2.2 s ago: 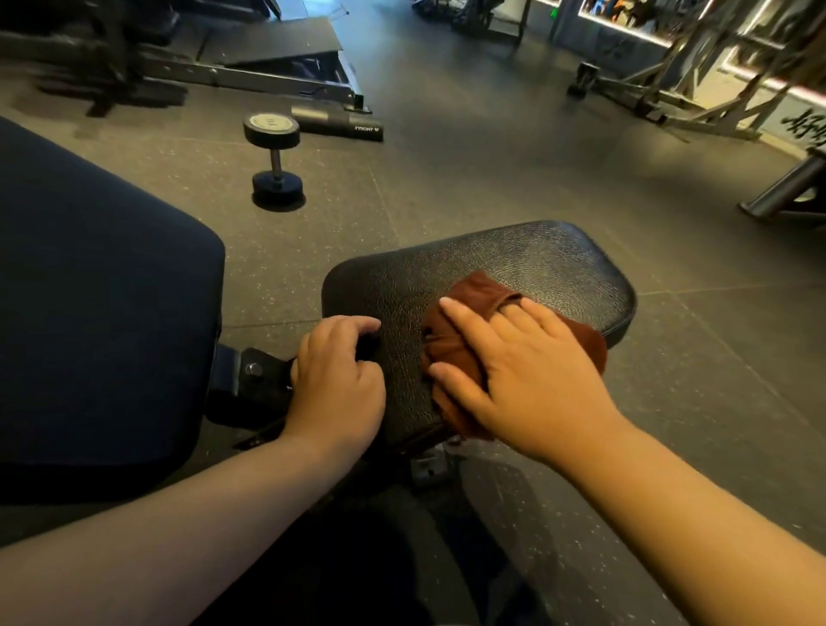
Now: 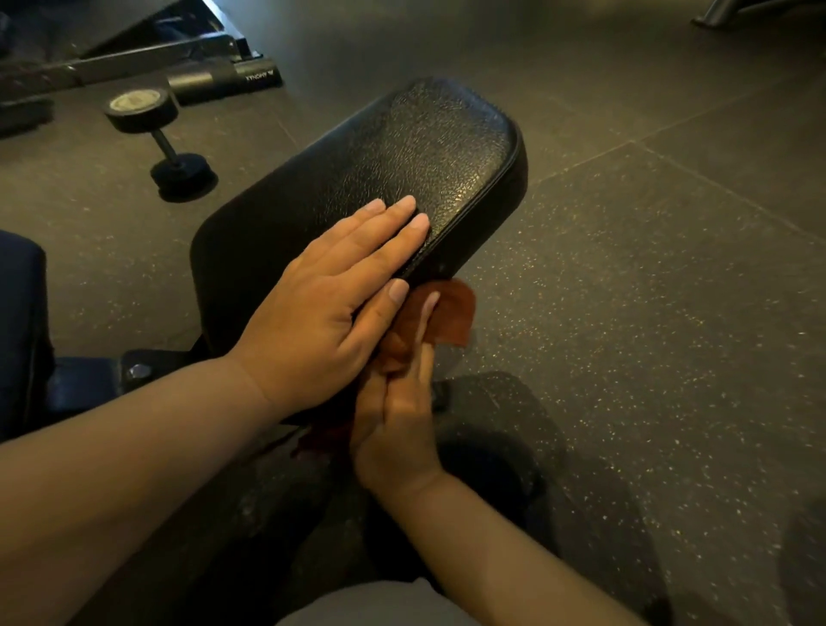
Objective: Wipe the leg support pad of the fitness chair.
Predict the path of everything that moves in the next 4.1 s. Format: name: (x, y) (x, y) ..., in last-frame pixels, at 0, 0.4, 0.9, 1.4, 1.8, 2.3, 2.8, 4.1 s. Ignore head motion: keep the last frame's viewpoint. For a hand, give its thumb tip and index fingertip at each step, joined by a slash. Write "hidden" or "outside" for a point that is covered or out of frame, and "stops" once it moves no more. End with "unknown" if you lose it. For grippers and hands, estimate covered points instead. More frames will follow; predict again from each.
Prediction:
reddish-brown cleaning cloth: (416, 329) (410, 334) (405, 331) (425, 299) (438, 282) (405, 343) (426, 303) (443, 298)
left hand: (398, 282)/(416, 217) (405, 289)/(420, 223) (414, 251)/(441, 190) (411, 248)/(445, 189) (414, 250)/(443, 191) (409, 251)/(442, 193) (411, 248)/(444, 192) (380, 270)/(415, 221)
right hand: (363, 357)/(412, 288) (372, 363)/(406, 307) (367, 355)/(406, 297) (394, 320)/(446, 257) (423, 303)/(463, 248) (366, 366)/(410, 302) (400, 322)/(450, 259) (440, 281)/(454, 269)

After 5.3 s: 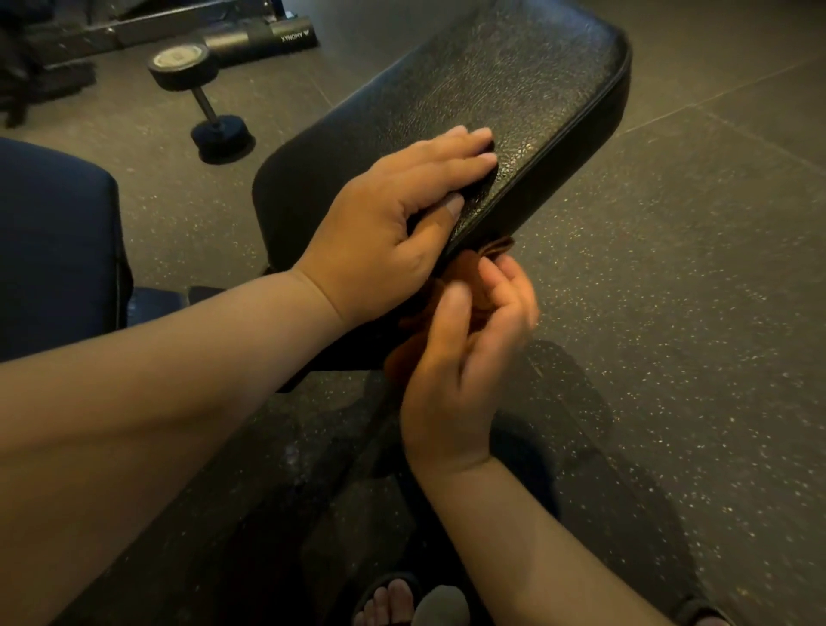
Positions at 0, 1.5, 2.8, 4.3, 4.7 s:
reddish-brown cleaning cloth: (458, 290) (421, 340) (422, 322) hidden (501, 218)
left hand: (451, 202)/(483, 157) (419, 232)/(452, 185) stops
right hand: (448, 301)/(481, 264) (451, 299)/(461, 296) (430, 323)/(462, 269) unknown

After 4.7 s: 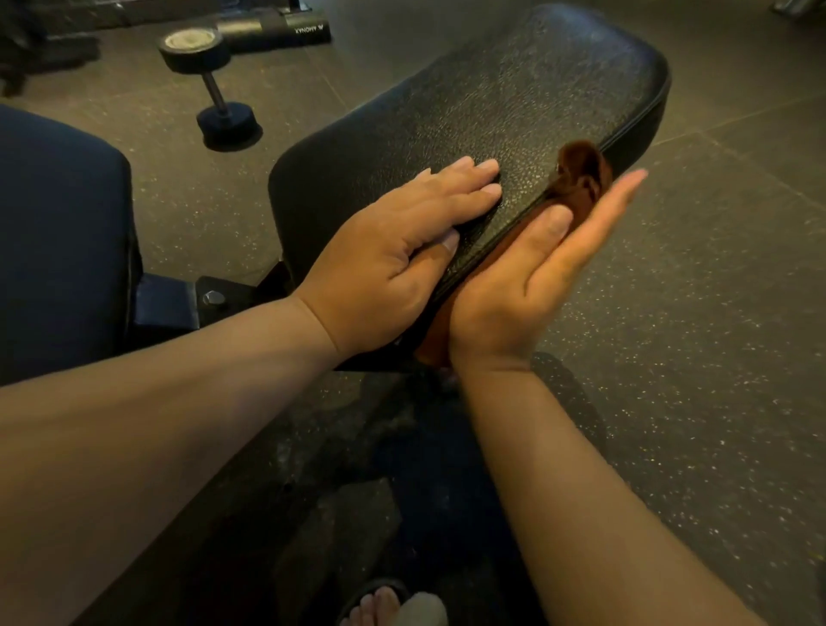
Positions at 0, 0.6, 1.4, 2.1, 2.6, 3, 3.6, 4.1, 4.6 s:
reddish-brown cleaning cloth: (527, 232) (460, 241) (470, 273) (475, 261) (472, 287) (489, 281) (476, 285) (449, 313) (439, 311)
left hand: (447, 239)/(486, 195) (457, 252)/(481, 194) (420, 258)/(433, 197) (406, 273)/(399, 214) (402, 270)/(390, 213) (393, 292)/(379, 234) (393, 287)/(377, 232) (392, 290)/(379, 232) (387, 290)/(376, 234)
right hand: (553, 221)/(626, 194) (454, 272)/(502, 191) (455, 272)/(438, 222) (478, 262)/(450, 189) (463, 283)/(431, 207) (490, 253)/(438, 203) (474, 268)/(451, 193) (441, 300)/(401, 232) (430, 300)/(406, 233)

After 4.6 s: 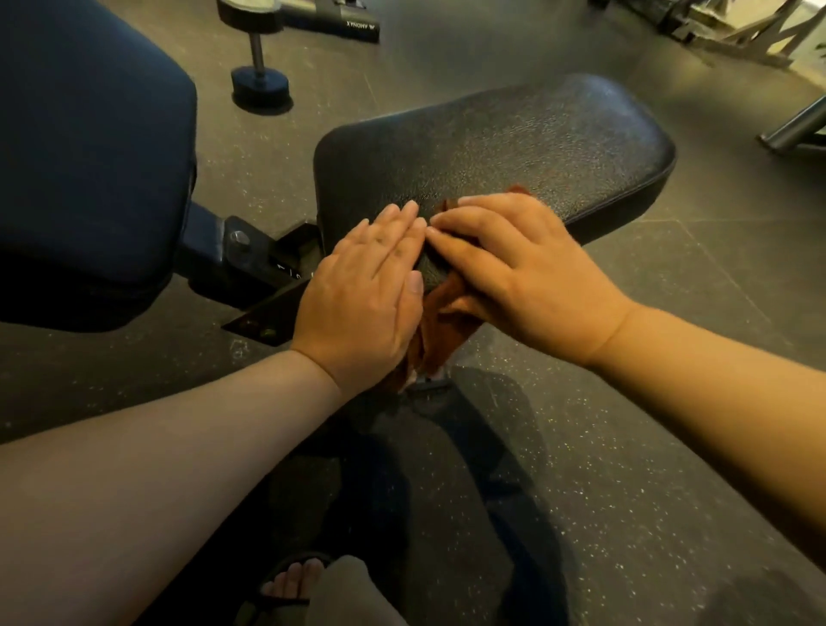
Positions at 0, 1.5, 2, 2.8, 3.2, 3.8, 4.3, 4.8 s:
reddish-brown cleaning cloth: (452, 297) (485, 297) (468, 288) (516, 273) (542, 264) (521, 260) (506, 269) (485, 264)
left hand: (414, 266)/(413, 219) (414, 269)/(415, 218) (412, 268)/(410, 217) (414, 266)/(414, 219) (411, 267)/(412, 217) (419, 266)/(417, 220) (375, 268)/(398, 229) (375, 270)/(395, 224)
right hand: (447, 285)/(440, 223) (482, 276)/(469, 221) (431, 291)/(422, 223) (477, 270)/(484, 204) (512, 255)/(509, 198) (483, 276)/(475, 211) (470, 282)/(467, 193) (436, 298)/(426, 223)

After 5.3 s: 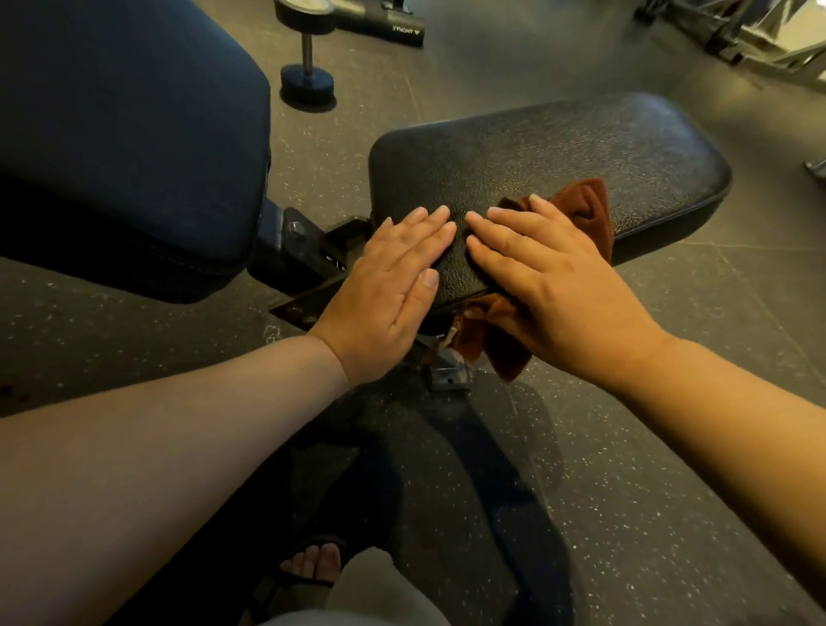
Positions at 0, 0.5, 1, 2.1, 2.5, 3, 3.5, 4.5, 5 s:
reddish-brown cleaning cloth: (529, 278) (521, 279) (515, 278) (515, 276) (518, 262) (609, 248) (623, 235) (547, 259) (547, 259)
left hand: (428, 269)/(446, 226) (427, 267)/(444, 224) (427, 267)/(443, 225) (426, 268)/(443, 226) (428, 268)/(442, 225) (456, 258)/(458, 225) (453, 261)/(461, 218) (449, 261)/(457, 219) (445, 259)/(459, 217)
right hand: (481, 298)/(474, 234) (461, 299)/(468, 243) (447, 303)/(469, 252) (450, 300)/(469, 256) (426, 314)/(449, 230) (519, 279)/(564, 196) (548, 274)/(595, 183) (542, 276)/(519, 203) (509, 289)/(509, 218)

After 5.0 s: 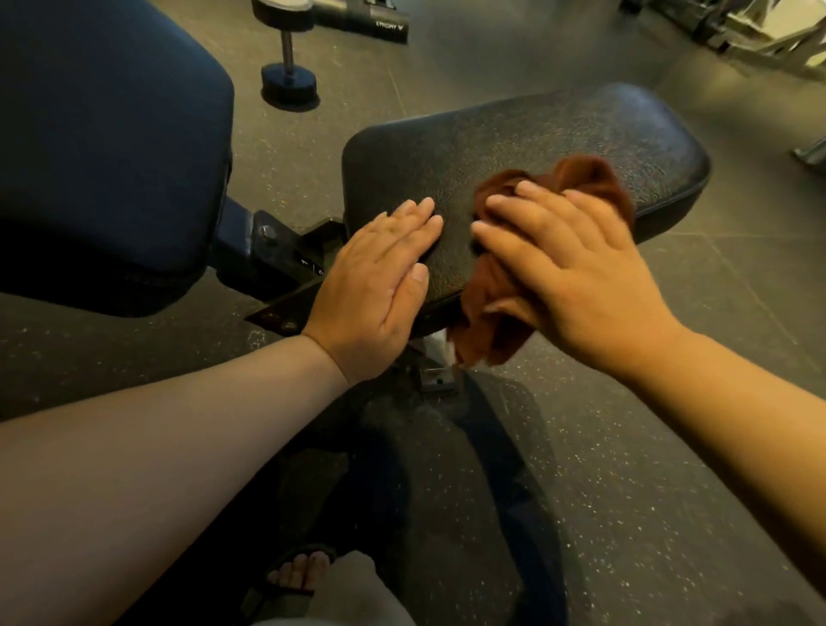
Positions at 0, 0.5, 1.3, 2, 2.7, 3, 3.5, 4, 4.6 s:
reddish-brown cleaning cloth: (523, 258) (507, 255) (490, 256) (476, 253) (498, 257) (536, 240) (460, 264) (451, 266) (419, 242)
left hand: (418, 261)/(432, 217) (413, 265)/(430, 221) (417, 268)/(431, 222) (408, 268)/(428, 223) (411, 268)/(428, 223) (408, 270)/(426, 222) (408, 269)/(422, 227) (413, 275)/(427, 222) (374, 288)/(369, 234)
right hand: (486, 291)/(484, 217) (463, 303)/(456, 236) (409, 324)/(455, 258) (414, 312)/(454, 270) (466, 291)/(500, 262) (497, 280)/(575, 225) (456, 299)/(466, 210) (422, 308)/(428, 230) (388, 317)/(410, 244)

